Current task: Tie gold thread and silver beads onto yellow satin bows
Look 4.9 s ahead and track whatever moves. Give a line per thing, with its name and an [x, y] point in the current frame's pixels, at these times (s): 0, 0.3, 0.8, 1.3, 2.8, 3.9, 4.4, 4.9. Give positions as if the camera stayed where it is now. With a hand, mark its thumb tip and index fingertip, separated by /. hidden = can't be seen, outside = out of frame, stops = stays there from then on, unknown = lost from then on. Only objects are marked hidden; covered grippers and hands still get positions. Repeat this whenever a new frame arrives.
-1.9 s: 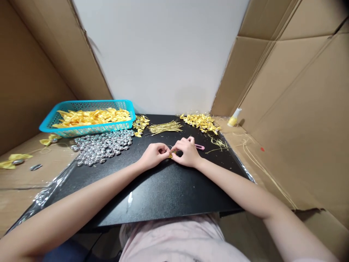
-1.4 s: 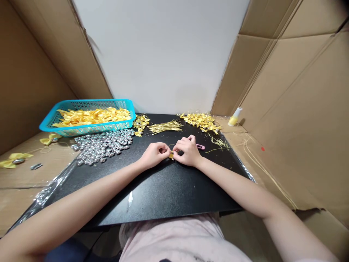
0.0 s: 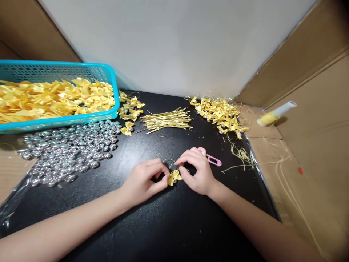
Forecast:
yellow satin bow with gold thread and silver bead: [174, 176] [173, 177] [174, 177] [174, 176] [172, 169] stops
left hand: [167, 176]/[167, 180] [169, 177]/[167, 180] [168, 176]/[166, 179] [168, 177]/[167, 180] [168, 168]/[167, 175] [167, 171]/[168, 172] [165, 166]/[164, 170] [168, 167]/[166, 170]
right hand: [180, 168]/[177, 170] [174, 173]/[172, 175] [179, 167]/[178, 171] [182, 172]/[180, 176] [171, 165]/[173, 171] [169, 170]/[173, 173] [170, 170]/[172, 166] [174, 167]/[174, 171]

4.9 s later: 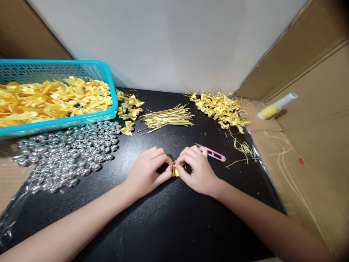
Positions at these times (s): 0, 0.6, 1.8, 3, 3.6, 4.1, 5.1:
left hand: [173, 164]/[170, 168] [172, 163]/[170, 166] [167, 164]/[173, 153] [171, 164]/[180, 165] [176, 166]/[177, 166] [174, 165]/[173, 169] [177, 166]/[179, 167]

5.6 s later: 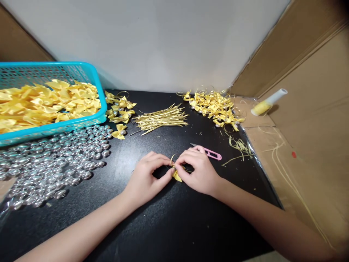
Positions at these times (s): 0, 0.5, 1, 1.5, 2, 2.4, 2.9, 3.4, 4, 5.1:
yellow satin bow with gold thread and silver bead: [177, 173] [175, 172] [175, 174] [174, 171] [163, 171] [184, 152] [172, 161] stops
left hand: [173, 170]/[174, 169] [172, 169]/[169, 173] [171, 169]/[169, 174] [169, 167]/[167, 174] [160, 158]/[156, 168] [181, 137]/[173, 146] [173, 152]/[172, 148] [168, 155]/[161, 152] [169, 159]/[171, 159] [170, 157]/[173, 156]
right hand: [177, 165]/[178, 170] [177, 168]/[179, 172] [175, 169]/[178, 173] [186, 153]/[182, 152] [176, 177]/[174, 175] [201, 154]/[214, 166] [188, 168]/[195, 174] [191, 167]/[198, 172] [189, 168]/[193, 172] [174, 153]/[179, 158]

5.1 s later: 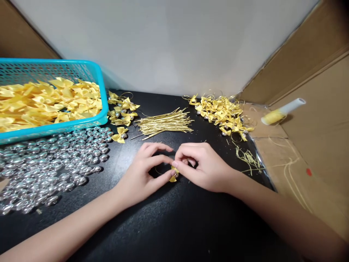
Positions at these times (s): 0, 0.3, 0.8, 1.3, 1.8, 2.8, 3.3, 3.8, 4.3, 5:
pink thread snips: [209, 161] [209, 161] [209, 161] [209, 161] [209, 161] [209, 161] [209, 161] [209, 161] [209, 161] [215, 157]
left hand: [172, 168]/[175, 166] [169, 165]/[168, 167] [168, 168]/[168, 171] [170, 169]/[171, 172] [171, 169]/[171, 173] [172, 169]/[171, 172] [175, 170]/[173, 173] [175, 171]/[174, 176] [176, 172]/[174, 177] [165, 161]/[165, 164]
right hand: [177, 165]/[182, 171] [170, 161]/[175, 168] [178, 156]/[184, 162] [182, 153]/[189, 159] [186, 157]/[188, 156] [175, 165]/[177, 169] [174, 161]/[176, 167] [177, 153]/[178, 159] [183, 132]/[182, 137] [217, 160]/[219, 161]

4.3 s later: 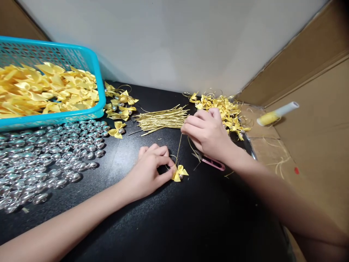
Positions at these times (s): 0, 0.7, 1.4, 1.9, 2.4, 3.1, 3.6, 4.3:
pink thread snips: [210, 162] [213, 155] [190, 165] [183, 174] [183, 175] [189, 169] [195, 156] [221, 137]
left hand: [176, 169]/[173, 174] [166, 158]/[165, 161] [172, 168]/[174, 169] [171, 169]/[171, 169] [176, 171]/[174, 175] [177, 170]/[176, 173] [173, 168]/[173, 172] [171, 167]/[172, 171]
right hand: [185, 129]/[183, 134] [215, 158]/[216, 159] [187, 164]/[177, 163] [183, 167]/[180, 171] [181, 169]/[181, 172] [187, 171]/[187, 174] [186, 173]/[193, 177] [213, 149]/[220, 153]

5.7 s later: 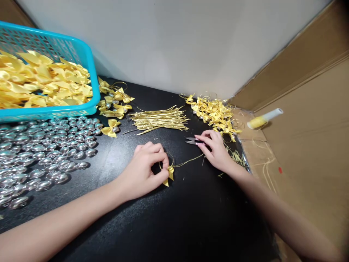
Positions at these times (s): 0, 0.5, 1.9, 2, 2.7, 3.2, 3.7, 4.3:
left hand: [166, 168]/[164, 173] [167, 169]/[166, 174] [166, 173]/[167, 176] [166, 175]/[166, 177] [168, 175]/[169, 176] [168, 175]/[165, 179] [168, 174]/[169, 173] [169, 169]/[169, 173]
right hand: [199, 145]/[194, 138] [171, 170]/[171, 170] [169, 162]/[186, 175] [170, 161]/[184, 175] [169, 159]/[175, 177] [170, 161]/[180, 178] [169, 161]/[179, 175] [172, 156]/[184, 166]

